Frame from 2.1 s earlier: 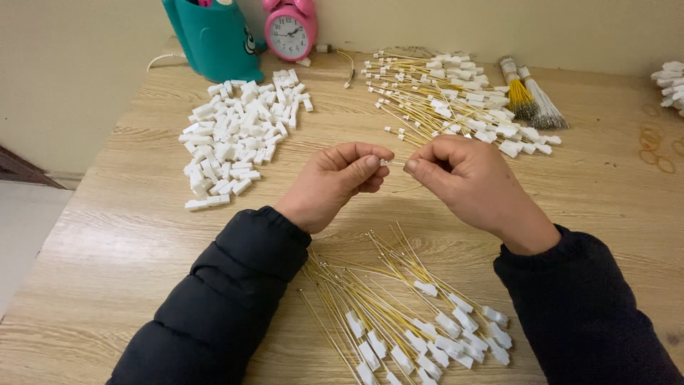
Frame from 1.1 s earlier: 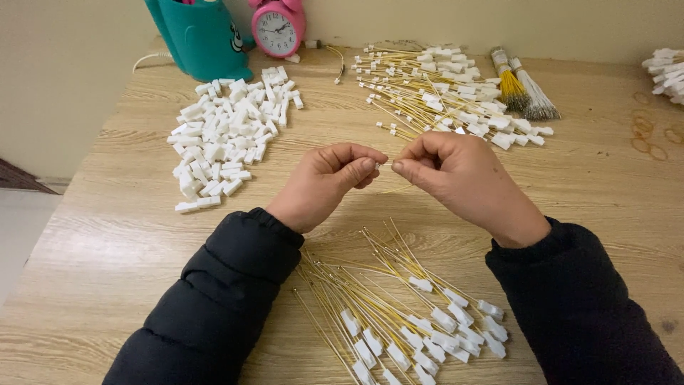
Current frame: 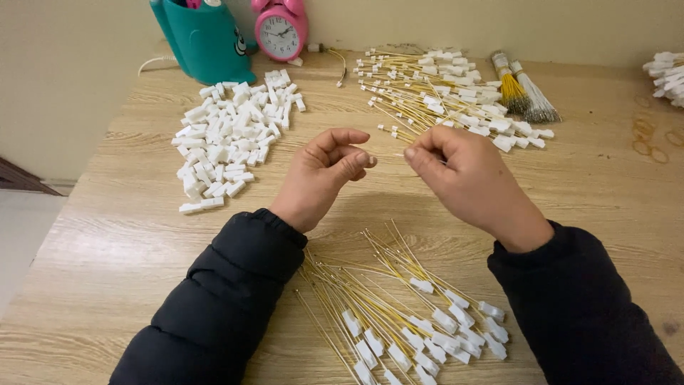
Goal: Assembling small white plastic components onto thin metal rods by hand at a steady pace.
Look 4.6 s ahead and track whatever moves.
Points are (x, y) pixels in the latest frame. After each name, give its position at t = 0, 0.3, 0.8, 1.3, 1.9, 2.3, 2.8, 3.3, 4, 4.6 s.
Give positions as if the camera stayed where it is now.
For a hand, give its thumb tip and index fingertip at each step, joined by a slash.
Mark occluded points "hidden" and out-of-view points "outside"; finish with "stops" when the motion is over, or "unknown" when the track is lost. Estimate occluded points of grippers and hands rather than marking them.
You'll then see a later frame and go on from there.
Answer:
yellow and white wire pair with white plug: (402, 156) (390, 162) (392, 166) (387, 161) (386, 160) (386, 163) (388, 165) (388, 170) (393, 156) (424, 157)
tiny white connector: (372, 159) (378, 163) (381, 167) (373, 162) (374, 162) (375, 165) (376, 166) (380, 171) (377, 148) (374, 128)
left hand: (366, 156)/(365, 135) (372, 159)/(371, 137) (379, 165)/(376, 139) (367, 157)/(367, 137) (368, 158)/(367, 137) (368, 161)/(368, 139) (371, 162)/(371, 141) (376, 167)/(374, 145) (343, 149)/(342, 133) (335, 190)/(327, 174)
right hand: (415, 155)/(414, 166) (404, 160)/(403, 172) (403, 161)/(403, 174) (395, 158)/(390, 169) (396, 162)/(406, 179) (396, 163)/(407, 182) (396, 163)/(408, 184) (393, 168)/(408, 188) (398, 159)/(401, 161) (416, 286)/(429, 272)

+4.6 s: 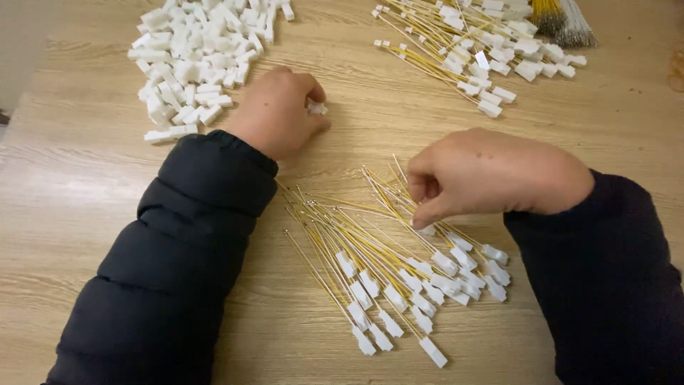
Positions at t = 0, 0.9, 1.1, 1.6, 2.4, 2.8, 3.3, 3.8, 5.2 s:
yellow and white wire pair with white plug: (411, 217) (387, 103) (413, 67) (433, 63) (519, 44) (414, 50) (383, 78) (390, 65) (401, 71)
yellow and white wire pair with white plug: hidden (423, 140) (433, 94) (374, 148) stops
left hand: (329, 120)/(319, 101) (340, 43)/(373, 71) (351, 64)/(370, 78) (353, 61)/(356, 58) (328, 65)/(336, 55) (351, 107)/(345, 105) (341, 107)/(339, 116) (369, 66)/(370, 61) (363, 65)/(369, 52)
right hand: (417, 227)/(433, 213) (433, 106)/(448, 96) (457, 78)/(470, 54) (496, 81)/(503, 70) (533, 45)/(516, 38) (421, 53)/(416, 64) (387, 86)/(388, 93) (397, 67)/(399, 81) (401, 62)/(405, 81)

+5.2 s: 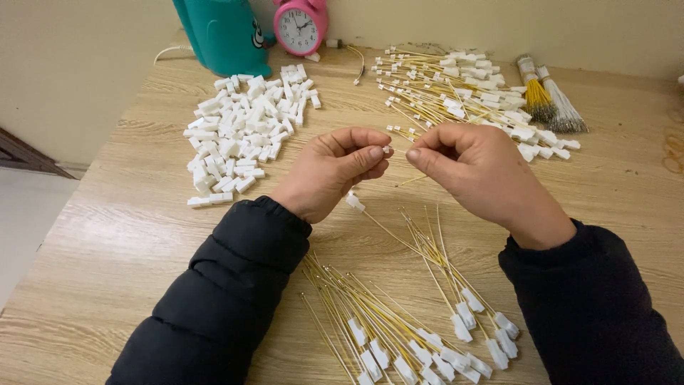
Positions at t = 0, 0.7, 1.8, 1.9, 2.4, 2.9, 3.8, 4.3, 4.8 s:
tiny white connector: (386, 150) (391, 158) (388, 156) (389, 158) (388, 157) (388, 159) (389, 160) (396, 166) (386, 155)
left hand: (378, 153)/(384, 142) (384, 160)/(391, 149) (381, 159)/(383, 138) (381, 160)/(383, 142) (380, 159)/(385, 150) (382, 160)/(386, 151) (382, 162)/(386, 152) (389, 171)/(392, 150) (379, 157)/(383, 138)
right hand: (410, 154)/(414, 168) (413, 160)/(417, 174) (419, 158)/(420, 165) (417, 158)/(417, 165) (415, 159)/(415, 167) (413, 160)/(413, 167) (413, 158)/(418, 173) (413, 166)/(417, 183) (411, 166)/(408, 172)

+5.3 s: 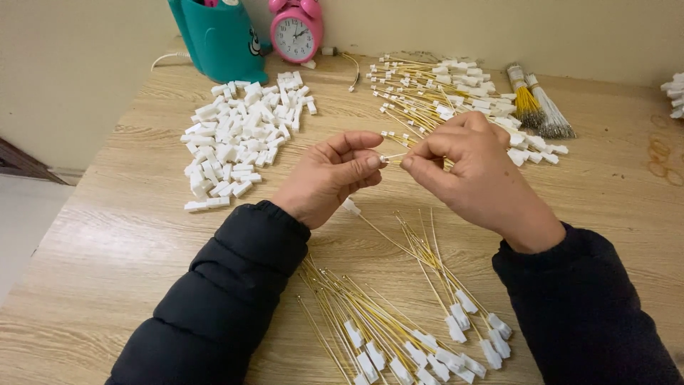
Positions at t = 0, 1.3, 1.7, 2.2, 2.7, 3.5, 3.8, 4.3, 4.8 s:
yellow and white wire pair with white plug: (400, 156) (397, 163) (397, 158) (398, 159) (395, 160) (444, 190) stops
tiny white connector: (383, 159) (385, 165) (384, 161) (386, 162) (386, 160) (399, 168) stops
yellow and white wire pair with white plug: (381, 233) (381, 233) (381, 233) (381, 233) (381, 233) (365, 220) (377, 183) (388, 166) (391, 178)
left hand: (374, 162)/(378, 141) (379, 168)/(381, 144) (378, 163)/(379, 139) (378, 164)/(381, 141) (379, 163)/(382, 143) (360, 153)/(363, 138) (343, 129)/(359, 127) (387, 152)/(399, 146) (392, 161)/(396, 169)
right hand: (404, 164)/(425, 184) (404, 166)/(425, 190) (403, 163)/(406, 170) (402, 163)/(411, 178) (396, 164)/(404, 177) (371, 229)/(379, 227) (387, 188)/(387, 195) (392, 159)/(391, 172) (415, 147)/(412, 115)

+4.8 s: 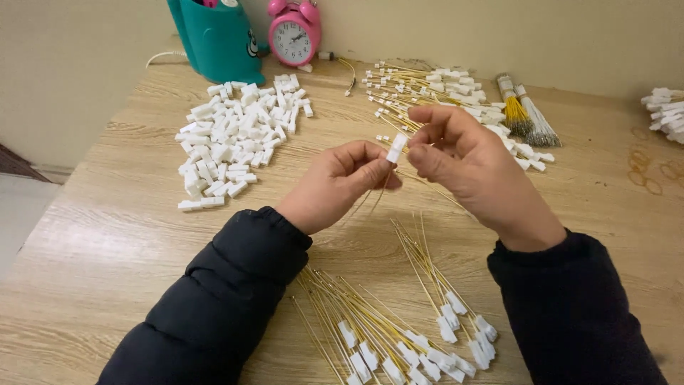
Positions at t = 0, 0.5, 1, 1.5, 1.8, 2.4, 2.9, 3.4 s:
yellow and white wire pair with white plug: (386, 179) (411, 150) (386, 169) (385, 165) (388, 161) (382, 171) (387, 157) (383, 169)
left hand: (388, 163)/(391, 170) (371, 163)/(367, 172) (378, 164)/(374, 177) (375, 161)/(371, 141) (379, 162)/(374, 136) (376, 172)/(381, 141) (374, 183)/(379, 142) (337, 198)/(331, 194)
right hand: (411, 149)/(407, 118) (451, 141)/(454, 139) (387, 174)/(389, 165) (393, 169)/(388, 167) (397, 161)/(394, 161) (386, 177)/(382, 177) (393, 161)/(394, 164) (389, 173)/(387, 175)

